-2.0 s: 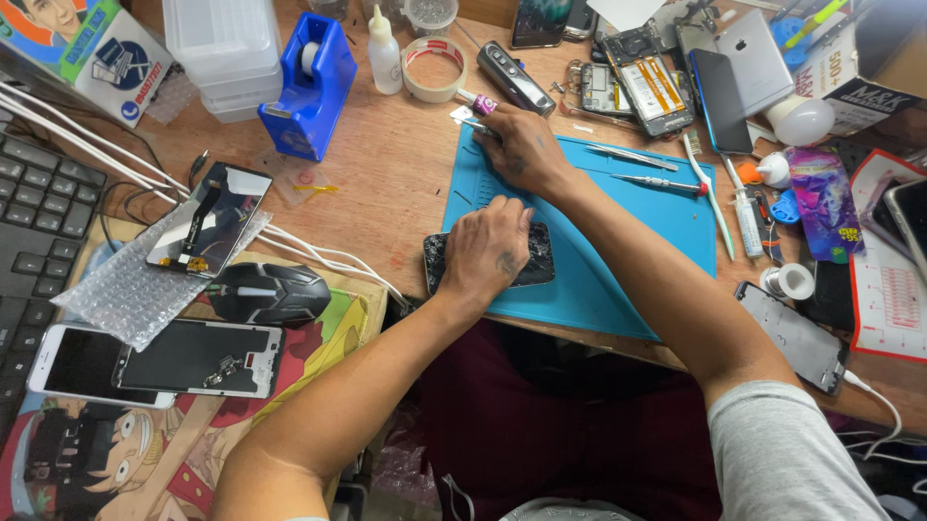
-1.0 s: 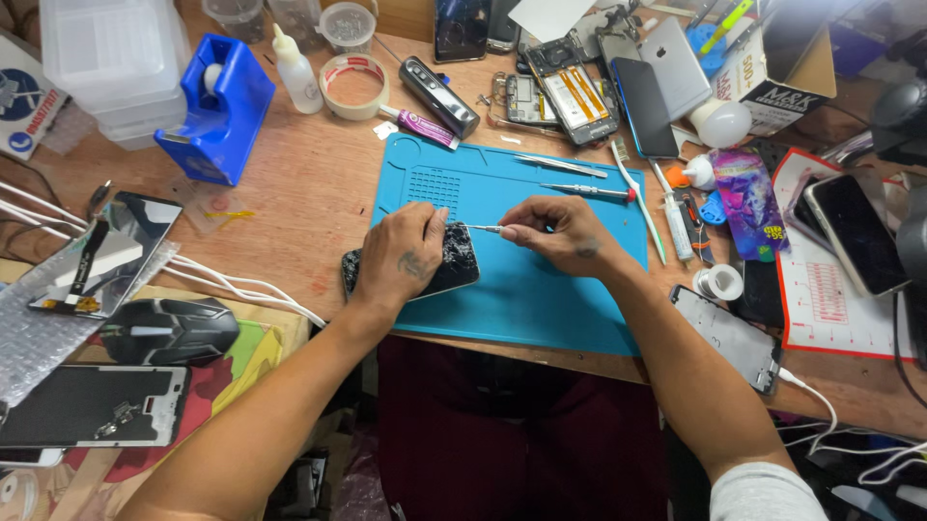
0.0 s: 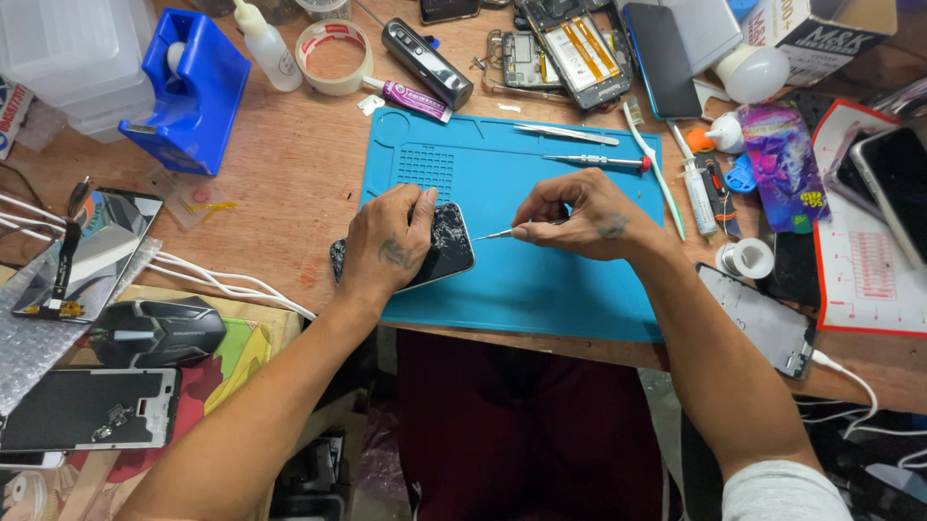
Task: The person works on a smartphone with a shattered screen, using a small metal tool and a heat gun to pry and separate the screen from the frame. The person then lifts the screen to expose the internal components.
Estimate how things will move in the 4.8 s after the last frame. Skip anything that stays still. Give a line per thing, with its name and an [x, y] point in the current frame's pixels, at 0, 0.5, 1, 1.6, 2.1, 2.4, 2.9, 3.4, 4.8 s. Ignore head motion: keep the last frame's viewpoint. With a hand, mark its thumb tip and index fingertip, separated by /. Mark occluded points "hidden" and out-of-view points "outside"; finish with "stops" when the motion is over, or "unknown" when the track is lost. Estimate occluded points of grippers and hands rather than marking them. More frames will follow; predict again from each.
right hand: [519, 236]/[520, 228] [517, 237]/[519, 229] [516, 236]/[519, 230] [510, 220]/[534, 245] [509, 223]/[527, 247] [505, 254]/[506, 232] [505, 252]/[506, 230] [513, 237]/[509, 235] [506, 253]/[501, 234]

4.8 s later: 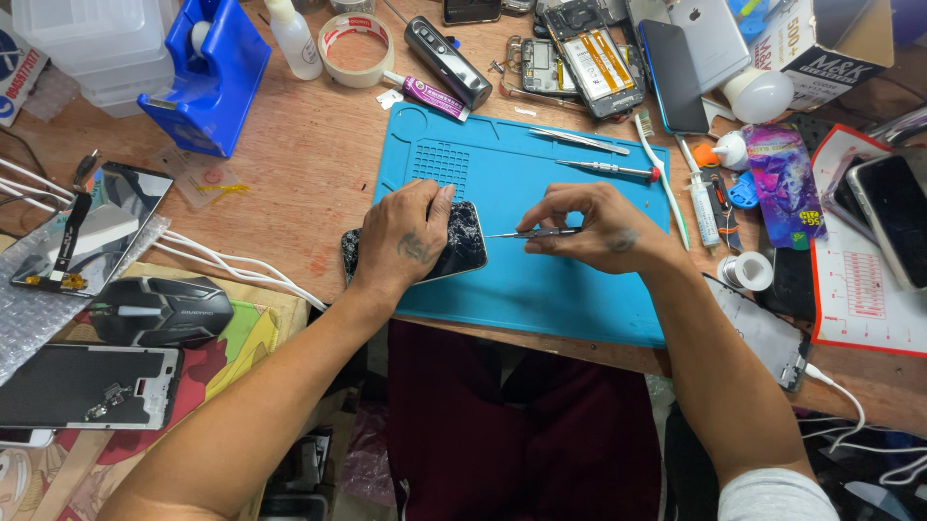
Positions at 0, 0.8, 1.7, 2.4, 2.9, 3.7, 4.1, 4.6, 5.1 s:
precision screwdriver with yellow cap: [536, 233] [536, 233] [532, 233] [527, 207] [519, 230] [527, 182] [434, 117] [422, 109] [523, 164]
left hand: [450, 187]/[436, 218] [450, 188]/[434, 221] [450, 186]/[434, 216] [450, 186]/[434, 218] [450, 188]/[434, 218] [472, 216]/[449, 212] [487, 236]/[462, 220] [484, 238]/[462, 222] [500, 308]/[472, 220]
right hand: [524, 250]/[518, 232] [528, 253]/[521, 235] [525, 236]/[520, 228] [509, 219]/[505, 216] [487, 239]/[492, 238] [501, 189]/[510, 189] [421, 126]/[433, 120] [413, 114]/[417, 109] [515, 175]/[513, 149]

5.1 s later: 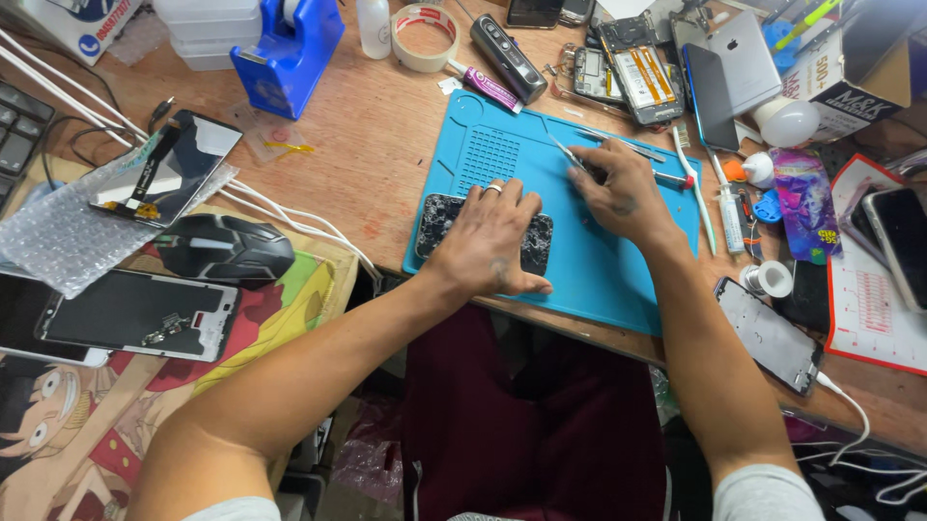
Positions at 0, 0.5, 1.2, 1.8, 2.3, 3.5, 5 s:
smartphone with shattered screen: [484, 236] [524, 204] [525, 202] [542, 189] [530, 171] [491, 218] [494, 216]
precision screwdriver with yellow cap: [578, 162] [576, 180] [601, 164] stops
orange and black utility knife: [744, 207] [744, 207] [744, 207] [744, 207] [744, 207] [737, 209] [677, 181]
left hand: [547, 295]/[528, 208] [590, 253]/[554, 163] [548, 178]/[545, 118] [579, 228]/[552, 106] [569, 220]/[536, 119] [523, 253]/[507, 188] [528, 251]/[510, 183]
right hand: [569, 172]/[569, 147] [562, 189]/[569, 156] [519, 278]/[494, 196] [523, 267]/[511, 174] [552, 234]/[543, 167] [723, 208]/[746, 187] [632, 176]/[640, 179]

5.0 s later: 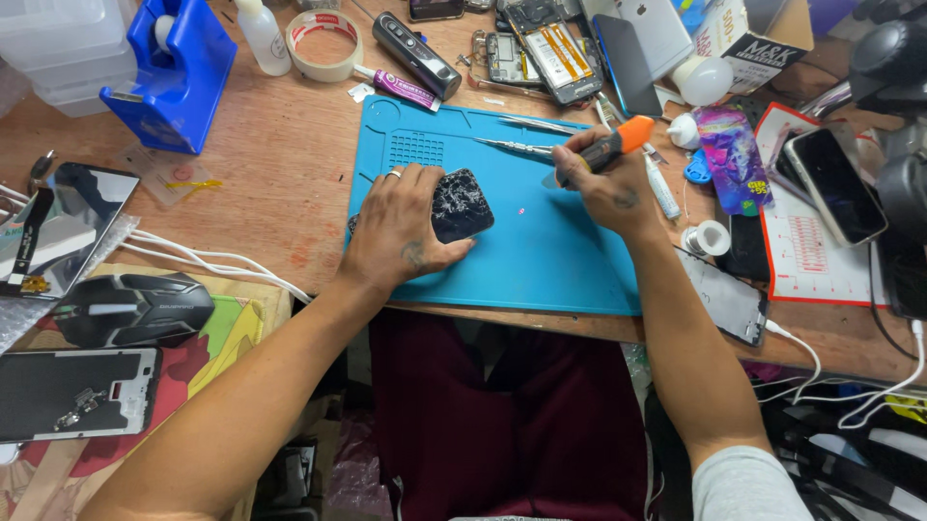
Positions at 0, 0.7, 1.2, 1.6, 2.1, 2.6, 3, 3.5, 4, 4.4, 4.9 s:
smartphone with shattered screen: [427, 214] [436, 204] [434, 206] [433, 208] [432, 207] [446, 205] [449, 205] [440, 200] stops
orange and black utility knife: [600, 152] [581, 175] [571, 185] [572, 184] [569, 190] [569, 176] [564, 176] [576, 181] [575, 184] [553, 182] [557, 182]
left hand: [467, 245]/[438, 178] [474, 237]/[450, 165] [472, 240]/[449, 168] [471, 239]/[451, 169] [471, 238]/[448, 168] [492, 243]/[457, 159] [499, 244]/[462, 157] [491, 234]/[448, 152] [487, 231]/[443, 152] [491, 236]/[451, 154] [495, 235]/[452, 150]
right hand: [557, 153]/[566, 155] [532, 191]/[531, 172] [521, 195]/[521, 180] [520, 193]/[515, 186] [518, 195]/[515, 186] [547, 181]/[527, 174] [558, 183]/[527, 173] [530, 188]/[524, 176] [528, 189]/[524, 179] [544, 186]/[523, 187] [547, 184]/[527, 186]

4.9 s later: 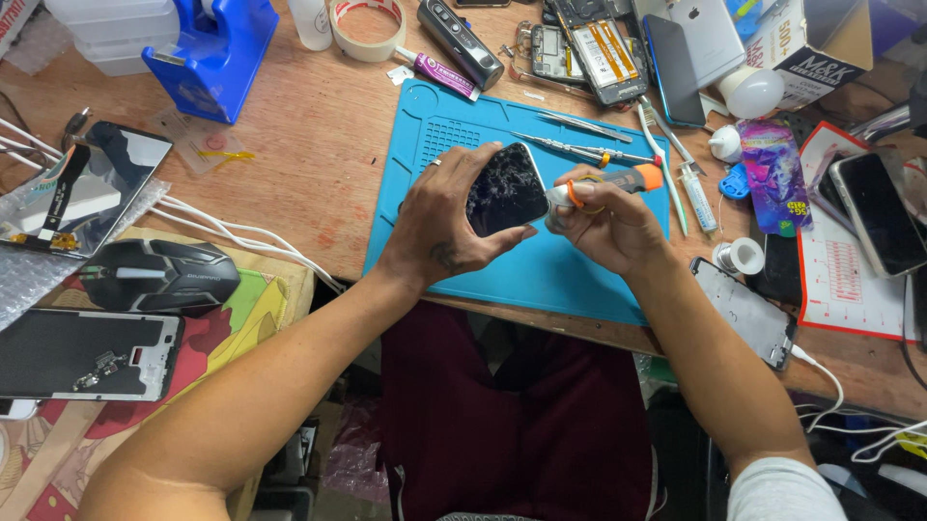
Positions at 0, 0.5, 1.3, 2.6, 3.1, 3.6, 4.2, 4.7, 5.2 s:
smartphone with shattered screen: [478, 197] [465, 191] [469, 191] [477, 211] [474, 206] [473, 210] [473, 210] [476, 218] [477, 217]
orange and black utility knife: [605, 187] [613, 206] [597, 187] [737, 151] [696, 162] stops
left hand: [530, 234]/[497, 142] [519, 224]/[477, 142] [522, 227]/[482, 142] [534, 252]/[499, 170] [532, 248]/[501, 160] [521, 254]/[506, 166] [524, 254]/[509, 165] [526, 265]/[516, 172] [527, 264]/[516, 178]
right hand: [588, 187]/[566, 187] [553, 196]/[557, 183] [572, 189]/[557, 187] [723, 168]/[752, 140] [673, 145]/[697, 112] [550, 223]/[536, 163] [551, 214]/[527, 168] [554, 209]/[536, 174] [553, 210]/[533, 174]

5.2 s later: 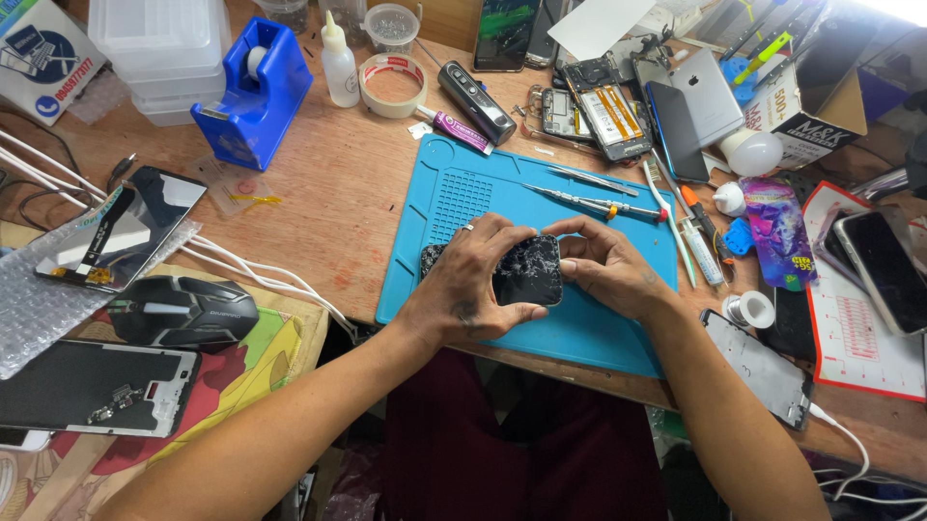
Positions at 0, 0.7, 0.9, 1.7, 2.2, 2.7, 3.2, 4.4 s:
smartphone with shattered screen: [492, 272] [489, 270] [488, 269] [485, 269] [486, 273] [500, 263] [507, 259] [508, 258]
left hand: [540, 319]/[531, 237] [537, 313]/[523, 234] [537, 312]/[523, 232] [536, 310]/[519, 230] [531, 323]/[529, 235] [514, 309]/[506, 222] [510, 299]/[500, 229] [514, 301]/[501, 229]
right hand: [566, 266]/[546, 232] [560, 291]/[533, 227] [561, 288]/[533, 228] [555, 294]/[528, 230] [554, 275]/[534, 237] [570, 262]/[550, 229] [550, 287]/[560, 229] [548, 300]/[544, 228]

